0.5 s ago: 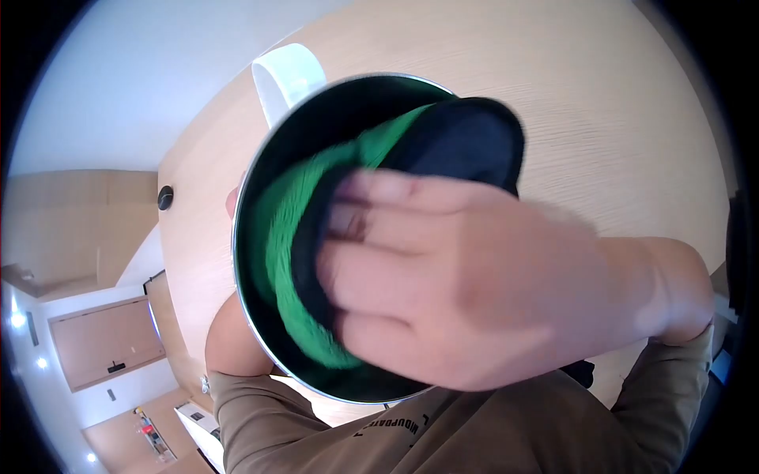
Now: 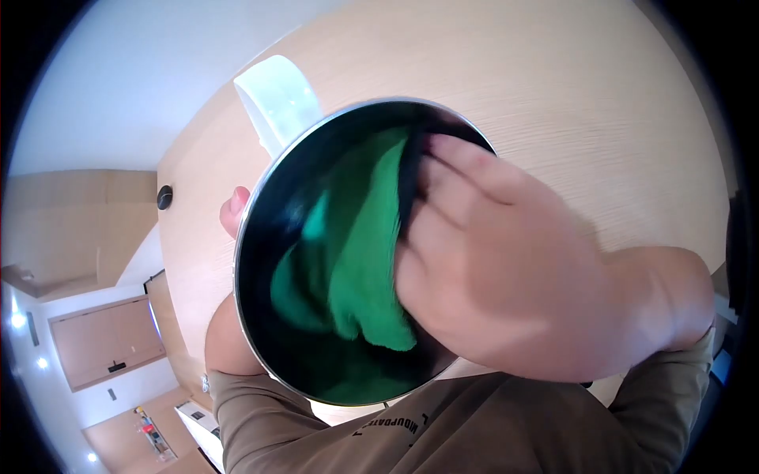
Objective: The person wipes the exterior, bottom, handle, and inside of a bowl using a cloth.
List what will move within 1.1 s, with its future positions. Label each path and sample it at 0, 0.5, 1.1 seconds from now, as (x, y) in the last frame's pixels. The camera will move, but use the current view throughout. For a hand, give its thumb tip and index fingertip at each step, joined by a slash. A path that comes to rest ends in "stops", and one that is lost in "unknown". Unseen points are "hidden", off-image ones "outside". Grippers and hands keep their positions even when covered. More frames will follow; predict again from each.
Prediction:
green and black cloth: (368, 243) (333, 218) (378, 289)
right hand: (431, 285)/(416, 241) (399, 300)/(344, 213) (412, 279)/(377, 236)

